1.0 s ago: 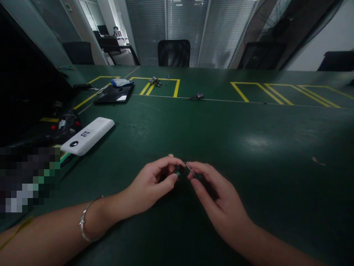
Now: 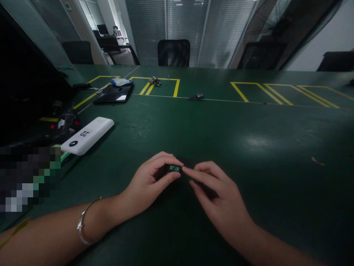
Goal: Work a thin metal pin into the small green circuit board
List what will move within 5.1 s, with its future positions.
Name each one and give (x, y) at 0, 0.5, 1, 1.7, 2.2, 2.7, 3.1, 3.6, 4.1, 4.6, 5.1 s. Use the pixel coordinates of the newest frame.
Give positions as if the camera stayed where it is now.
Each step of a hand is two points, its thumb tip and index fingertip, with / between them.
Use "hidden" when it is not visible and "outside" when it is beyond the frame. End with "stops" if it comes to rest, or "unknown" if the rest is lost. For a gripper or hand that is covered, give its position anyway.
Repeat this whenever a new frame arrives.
small green circuit board in black housing: (174, 168) (176, 171) (175, 165) (178, 170) (175, 167) (179, 172) (178, 177) (181, 184) (180, 188) (179, 181) (180, 183)
thin metal pin tool with dark green handle: (197, 182) (197, 183) (196, 181) (196, 179) (197, 179) (197, 179) (197, 178) (197, 177) (193, 182) (196, 182) (199, 191)
left hand: (178, 173)/(184, 166) (181, 177)/(187, 169) (178, 169)/(183, 161) (180, 176)/(179, 166) (177, 170)/(179, 161) (179, 175)/(181, 168) (176, 173)/(181, 173) (180, 186)/(189, 188) (190, 210)/(182, 181) (179, 192)/(186, 173) (185, 196)/(191, 172)
right hand: (197, 181)/(181, 170) (196, 182)/(182, 173) (194, 185)/(183, 174) (194, 182)/(185, 172) (197, 182)/(186, 173) (196, 181)/(185, 174) (194, 181)/(186, 173) (194, 180)/(186, 173) (199, 192)/(185, 181) (195, 187)/(189, 181) (191, 188)/(192, 182)

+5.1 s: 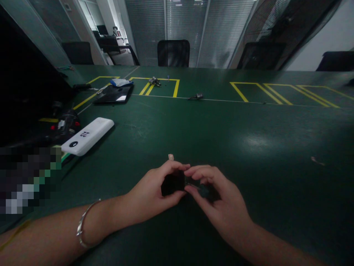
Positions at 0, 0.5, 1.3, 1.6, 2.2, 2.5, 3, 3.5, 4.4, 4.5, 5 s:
small green circuit board in black housing: (180, 181) (183, 180) (181, 180) (180, 173) (178, 171) stops
thin metal pin tool with dark green handle: (199, 189) (200, 188) (203, 182) (199, 178) (199, 181) stops
left hand: (185, 194)/(191, 171) (187, 196)/(190, 171) (181, 185)/(191, 172) (181, 179)/(188, 162) (181, 177)/(188, 166) (178, 174)/(184, 165) (180, 176)/(185, 168) (181, 176)/(185, 170) (181, 176)/(186, 170) (181, 176)/(186, 170) (180, 175)/(184, 168)
right hand: (191, 186)/(191, 181) (192, 187)/(189, 179) (193, 180)/(191, 180) (193, 182)/(188, 180) (194, 180)/(186, 181) (195, 178)/(185, 176) stops

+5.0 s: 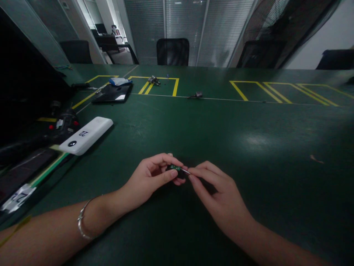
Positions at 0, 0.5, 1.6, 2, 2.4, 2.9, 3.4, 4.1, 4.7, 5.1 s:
small green circuit board in black housing: (175, 169) (179, 171) (176, 168) (176, 170) (175, 169) (177, 178) (179, 181) (179, 186) (180, 185) (179, 182)
thin metal pin tool with dark green handle: (199, 179) (198, 180) (199, 179) (199, 179) (199, 178) (198, 178) (199, 179) (191, 180) (193, 180) (191, 182)
left hand: (179, 173)/(182, 166) (176, 170)/(182, 165) (177, 171)/(183, 164) (179, 174)/(184, 166) (178, 171)/(183, 165) (181, 184)/(187, 185) (188, 192)/(188, 177) (180, 196)/(184, 183) (179, 194)/(186, 180) (178, 188)/(186, 169)
right hand: (192, 178)/(183, 176) (191, 179)/(182, 178) (193, 177)/(184, 178) (193, 178)/(184, 180) (192, 177)/(184, 179) (192, 177)/(184, 178) (192, 178)/(184, 179) (195, 185)/(181, 171) (194, 184)/(185, 169) (201, 196)/(184, 170)

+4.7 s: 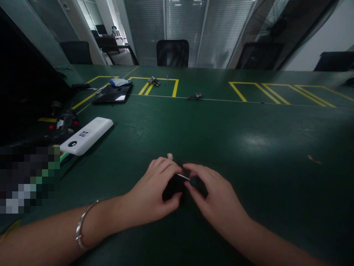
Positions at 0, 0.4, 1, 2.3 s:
small green circuit board in black housing: (178, 185) (178, 182) (177, 174) (179, 177)
left hand: (177, 193)/(184, 180) (176, 188)/(184, 170) (179, 184)/(185, 166) (180, 188)/(186, 167)
right hand: (192, 184)/(183, 170) (198, 195)/(182, 170) (194, 185)/(187, 161) (190, 182)/(186, 162)

